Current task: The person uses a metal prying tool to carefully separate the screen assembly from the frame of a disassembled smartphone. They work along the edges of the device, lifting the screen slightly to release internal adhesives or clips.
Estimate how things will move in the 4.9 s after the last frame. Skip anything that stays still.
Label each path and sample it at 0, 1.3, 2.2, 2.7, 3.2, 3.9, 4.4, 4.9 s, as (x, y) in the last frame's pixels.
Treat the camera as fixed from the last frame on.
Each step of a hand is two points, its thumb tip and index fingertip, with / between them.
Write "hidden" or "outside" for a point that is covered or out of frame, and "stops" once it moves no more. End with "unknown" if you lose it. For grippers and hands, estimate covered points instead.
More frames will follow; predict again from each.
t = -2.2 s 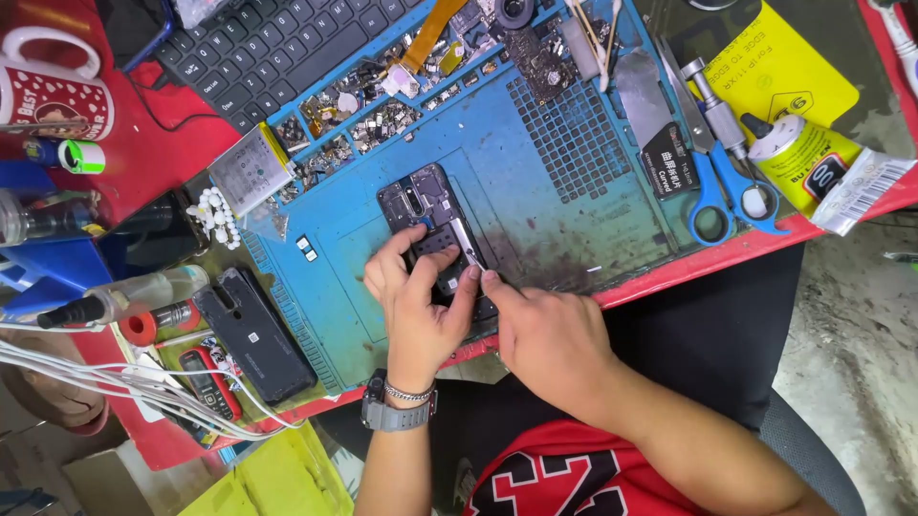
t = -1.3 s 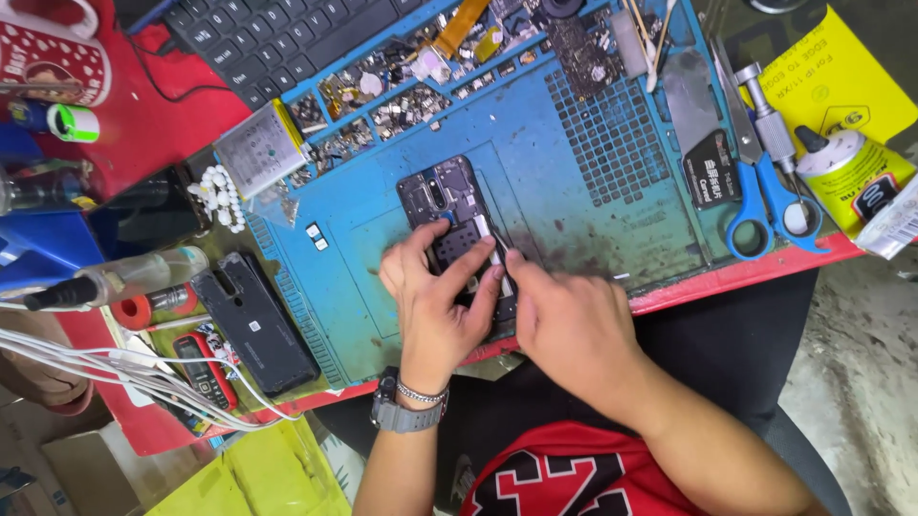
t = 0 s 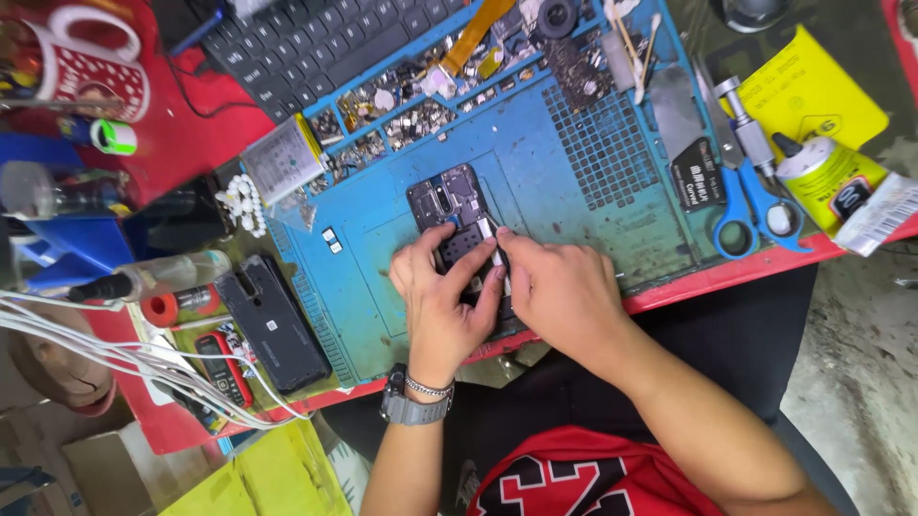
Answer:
thin metal prying tool: (493, 222) (508, 264) (511, 265) (484, 184) (499, 233) (498, 235) (489, 219) (495, 231)
left hand: (501, 270)/(494, 245) (501, 269)/(488, 243) (502, 272)/(488, 243) (501, 274)/(479, 228) stops
right hand: (519, 258)/(500, 241) (536, 307)/(516, 288) (539, 306)/(528, 302) (505, 218)/(491, 202) (522, 270)/(506, 254) (520, 273)/(506, 254) (503, 256)/(495, 234) (515, 260)/(505, 245)

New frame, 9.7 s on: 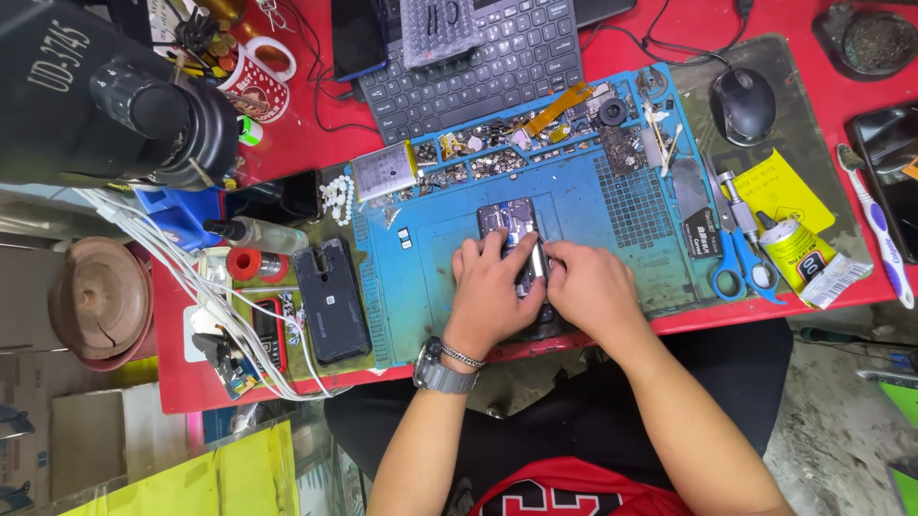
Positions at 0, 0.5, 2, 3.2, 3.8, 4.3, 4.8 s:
thin metal prying tool: (549, 255) (551, 254) (547, 253) (550, 241) (546, 237) stops

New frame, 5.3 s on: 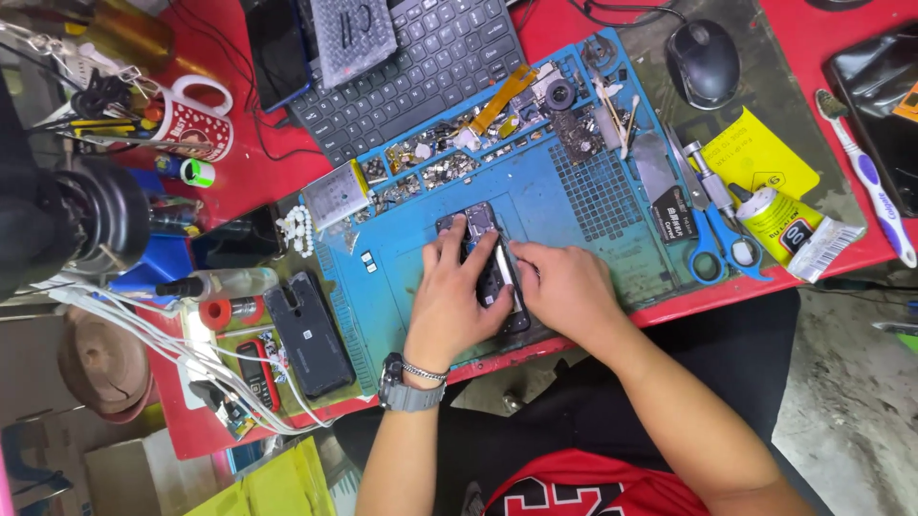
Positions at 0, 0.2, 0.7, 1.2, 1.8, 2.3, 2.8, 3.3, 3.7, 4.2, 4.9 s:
thin metal prying tool: (514, 254) (510, 248) (507, 244) (504, 236) (496, 229) (504, 237) (499, 224) (508, 246) (500, 205) (508, 244) (510, 250)
right hand: (522, 266)/(509, 257) (520, 258)/(507, 252) (519, 256)/(507, 250) (523, 265)/(509, 255) (508, 238)/(494, 227) (520, 260)/(506, 249) (515, 245)/(500, 231) (524, 253)/(507, 245) (515, 234)/(503, 216) (518, 256)/(508, 248) (520, 256)/(505, 243)

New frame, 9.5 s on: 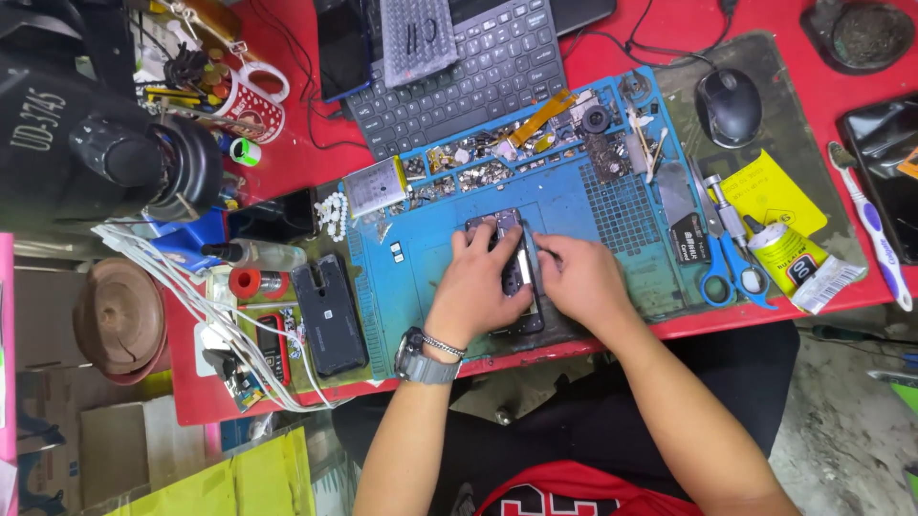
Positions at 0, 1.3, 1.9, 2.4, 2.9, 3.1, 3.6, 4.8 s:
thin metal prying tool: (545, 249) (541, 251) (532, 241) (536, 248) (535, 240) (534, 229) (543, 244) (540, 238)

